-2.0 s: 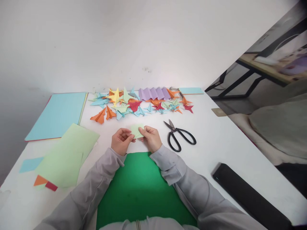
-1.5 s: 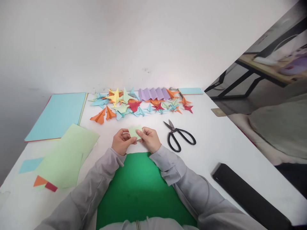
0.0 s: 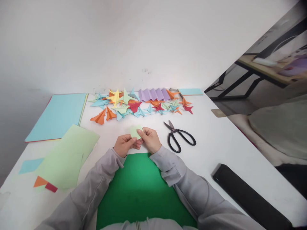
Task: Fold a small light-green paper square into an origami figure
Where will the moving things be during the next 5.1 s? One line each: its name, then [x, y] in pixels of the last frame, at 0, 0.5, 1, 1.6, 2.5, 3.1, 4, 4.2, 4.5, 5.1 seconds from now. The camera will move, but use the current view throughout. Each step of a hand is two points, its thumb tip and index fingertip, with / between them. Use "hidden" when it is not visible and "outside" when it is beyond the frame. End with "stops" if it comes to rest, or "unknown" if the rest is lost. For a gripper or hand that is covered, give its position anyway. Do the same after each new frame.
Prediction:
left hand: [139, 138]/[138, 142] [139, 138]/[138, 139] [140, 140]/[138, 141] [139, 139]/[137, 140] [139, 139]/[138, 141] [142, 142]/[143, 148] [141, 140]/[139, 147] [137, 138]/[136, 144] [132, 133]/[131, 137] [134, 135]/[133, 135]
right hand: [138, 130]/[142, 137] [136, 134]/[141, 139] [135, 134]/[142, 141] [137, 132]/[139, 140] [134, 136]/[137, 142] [137, 136]/[141, 149] [140, 131]/[146, 146] [140, 131]/[144, 146] [133, 141]/[138, 150] [133, 139]/[135, 149]

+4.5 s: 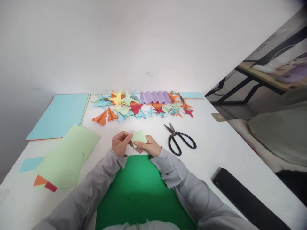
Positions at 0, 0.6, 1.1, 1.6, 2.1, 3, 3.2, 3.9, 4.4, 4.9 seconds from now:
small light-green paper square: [139, 137] [137, 138] [137, 141] [136, 141] [136, 139] [134, 142] [135, 140] [132, 135] stops
left hand: [132, 134]/[131, 138] [134, 136]/[133, 136] [133, 134]/[129, 143] [132, 132]/[129, 142] [137, 138]/[131, 139] [127, 129]/[127, 141] [131, 132]/[130, 135] [129, 132]/[128, 132] [132, 133]/[131, 132] [132, 133]/[131, 131]
right hand: [134, 143]/[138, 151] [134, 140]/[136, 150] [131, 148]/[133, 155] [129, 148]/[133, 154] [130, 144]/[132, 151] [127, 149]/[130, 156] [128, 145]/[130, 152] [135, 140]/[135, 138] [139, 138]/[139, 133] [140, 138]/[138, 132]

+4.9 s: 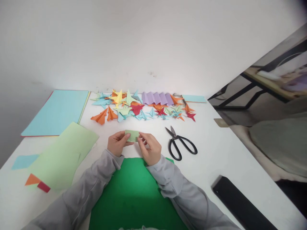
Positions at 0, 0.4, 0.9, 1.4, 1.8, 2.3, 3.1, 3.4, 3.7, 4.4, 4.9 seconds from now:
small light-green paper square: [132, 136] [132, 137] [133, 139] [130, 142] [131, 141] [132, 141] [131, 139] [129, 139] [132, 140] stops
left hand: [131, 134]/[130, 132] [131, 134]/[131, 133] [132, 136]/[133, 135] [130, 133]/[132, 138] [132, 136]/[133, 135] [132, 136]/[134, 136] [130, 133]/[131, 134] [130, 134]/[130, 136] [134, 138]/[134, 138] stops
right hand: [140, 140]/[138, 133] [139, 140]/[137, 134] [138, 140]/[133, 135] [135, 143]/[131, 137] [138, 140]/[136, 134] [133, 146]/[133, 136] [136, 142]/[135, 134] [135, 144]/[130, 138] [134, 142]/[133, 137] [134, 142]/[137, 146] [134, 141]/[137, 146]

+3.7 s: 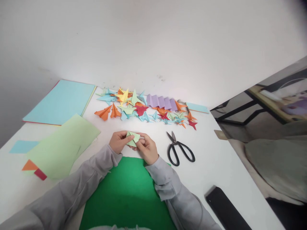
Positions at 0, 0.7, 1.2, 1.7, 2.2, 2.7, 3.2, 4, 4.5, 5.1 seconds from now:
left hand: [135, 137]/[136, 137] [134, 136]/[136, 136] [135, 135]/[137, 137] [134, 135]/[136, 138] [135, 135]/[136, 140] [136, 136]/[136, 141] stops
right hand: [135, 141]/[134, 136] [135, 141]/[137, 145] [135, 139]/[137, 145] [134, 140]/[137, 146] [134, 141]/[135, 147] stops

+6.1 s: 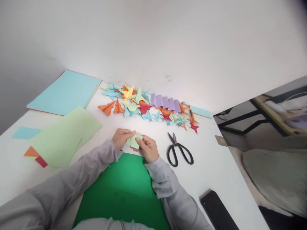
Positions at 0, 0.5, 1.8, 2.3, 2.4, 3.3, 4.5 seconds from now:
left hand: [138, 131]/[135, 141] [137, 130]/[136, 141] [138, 132]/[131, 139] [138, 132]/[132, 140] [137, 131]/[131, 139] [137, 132]/[132, 140] [142, 147]/[138, 145]
right hand: [136, 138]/[136, 146] [136, 138]/[136, 146] [135, 141]/[135, 146] [132, 141]/[132, 145] [132, 140]/[133, 145] [130, 144]/[138, 151] [139, 137]/[140, 147]

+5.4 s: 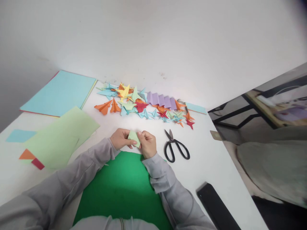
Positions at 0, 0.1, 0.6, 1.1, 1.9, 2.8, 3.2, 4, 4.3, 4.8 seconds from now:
left hand: [139, 146]/[138, 140] [139, 144]/[141, 132] [138, 143]/[138, 129] [138, 142]/[138, 130] [137, 144]/[140, 130] [139, 140]/[138, 141] [139, 140]/[139, 143] [138, 138]/[138, 142] [138, 139]/[138, 142] [137, 135]/[137, 139]
right hand: [138, 132]/[140, 142] [138, 132]/[141, 142] [133, 137]/[134, 146] [138, 133]/[135, 144] [137, 134]/[135, 145] [137, 135]/[136, 144] [139, 133]/[136, 144] [141, 133]/[139, 145] [142, 132]/[143, 147] [135, 136]/[136, 149]

